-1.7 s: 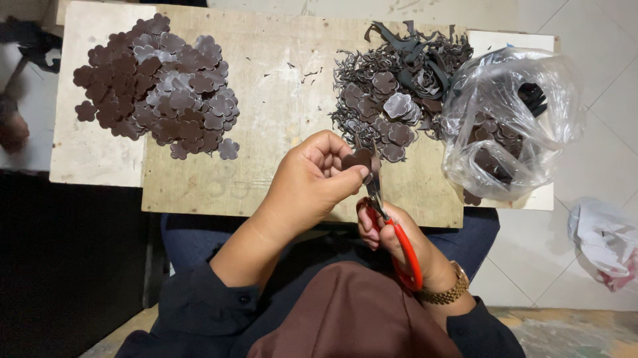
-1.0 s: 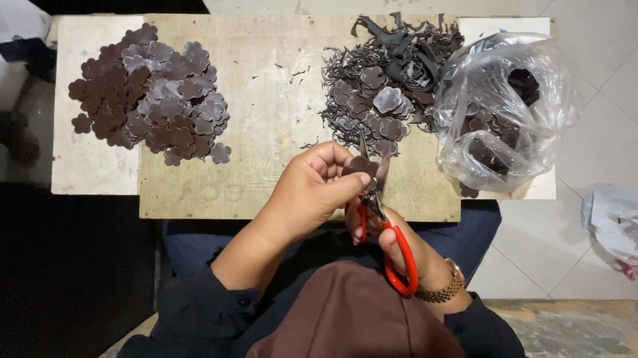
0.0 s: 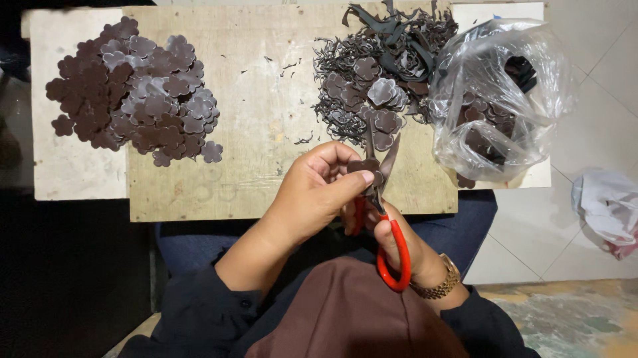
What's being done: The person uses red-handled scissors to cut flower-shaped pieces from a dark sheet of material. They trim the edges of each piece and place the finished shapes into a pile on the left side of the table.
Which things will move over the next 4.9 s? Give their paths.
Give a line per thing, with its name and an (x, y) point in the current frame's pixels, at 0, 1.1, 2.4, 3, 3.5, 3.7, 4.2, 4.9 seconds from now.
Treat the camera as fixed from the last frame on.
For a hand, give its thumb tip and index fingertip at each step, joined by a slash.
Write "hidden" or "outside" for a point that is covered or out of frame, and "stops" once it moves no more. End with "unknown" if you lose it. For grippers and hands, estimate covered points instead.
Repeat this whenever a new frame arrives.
red-handled scissors: (379, 207) (379, 211) (372, 208) (363, 209) (353, 207) stops
dark brown flower-shaped piece: (364, 172) (367, 178) (357, 173) (341, 172) (326, 168) (323, 165) (317, 158) (320, 155)
left hand: (367, 176)/(362, 171) (365, 172)/(362, 174) (354, 165)/(355, 163) (341, 165)/(342, 164) (330, 161)/(332, 160) stops
right hand: (388, 228)/(344, 213) (387, 233)/(341, 217) (379, 223)/(355, 224) (366, 224)/(350, 226) (356, 224)/(346, 229) (356, 223)/(347, 229) (356, 224)/(349, 231) (355, 223)/(344, 227)

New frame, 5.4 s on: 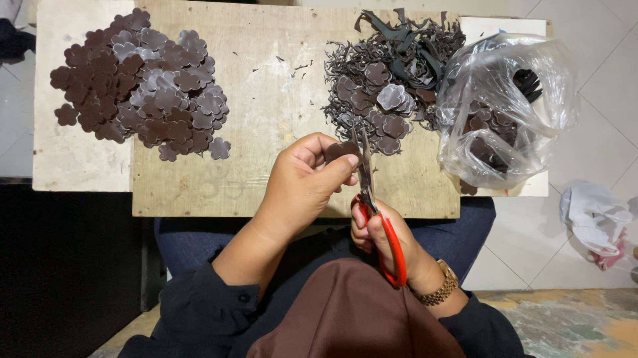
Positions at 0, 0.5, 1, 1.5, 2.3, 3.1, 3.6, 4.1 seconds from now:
left hand: (352, 159)/(350, 160) (348, 158)/(345, 152) (346, 163)/(342, 155) (345, 162)/(339, 150) (344, 161)/(332, 142) (341, 162)/(329, 143) (348, 166)/(336, 148) (352, 170)/(349, 167)
right hand: (376, 219)/(361, 227) (372, 221)/(359, 227) (371, 221)/(357, 228) (371, 220)/(359, 228) (370, 223)/(353, 227) (366, 222)/(349, 228) (373, 222)/(351, 226) (373, 228)/(344, 224)

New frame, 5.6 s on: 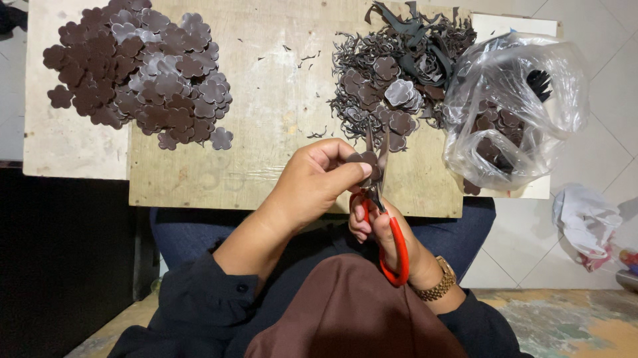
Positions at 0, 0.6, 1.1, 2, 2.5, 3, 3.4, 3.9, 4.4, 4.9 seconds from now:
red-handled scissors: (378, 205) (383, 197) (369, 173) (353, 126) (352, 116) (352, 113) (352, 113) (348, 113) stops
dark brown flower-shaped piece: (365, 167) (354, 160) (287, 143) (302, 116) (302, 101) stops
left hand: (366, 168)/(363, 172) (359, 162)/(356, 163) (294, 140)/(288, 139) (309, 114)/(306, 107) (309, 100)/(304, 94) (303, 99)/(300, 86) (306, 99)/(305, 85) stops
right hand: (386, 217)/(359, 218) (386, 207)/(364, 213) (355, 186)/(358, 189) (331, 130)/(341, 131) (330, 119)/(341, 122) (329, 119)/(340, 119) (327, 119)/(340, 119) (323, 121)/(338, 119) stops

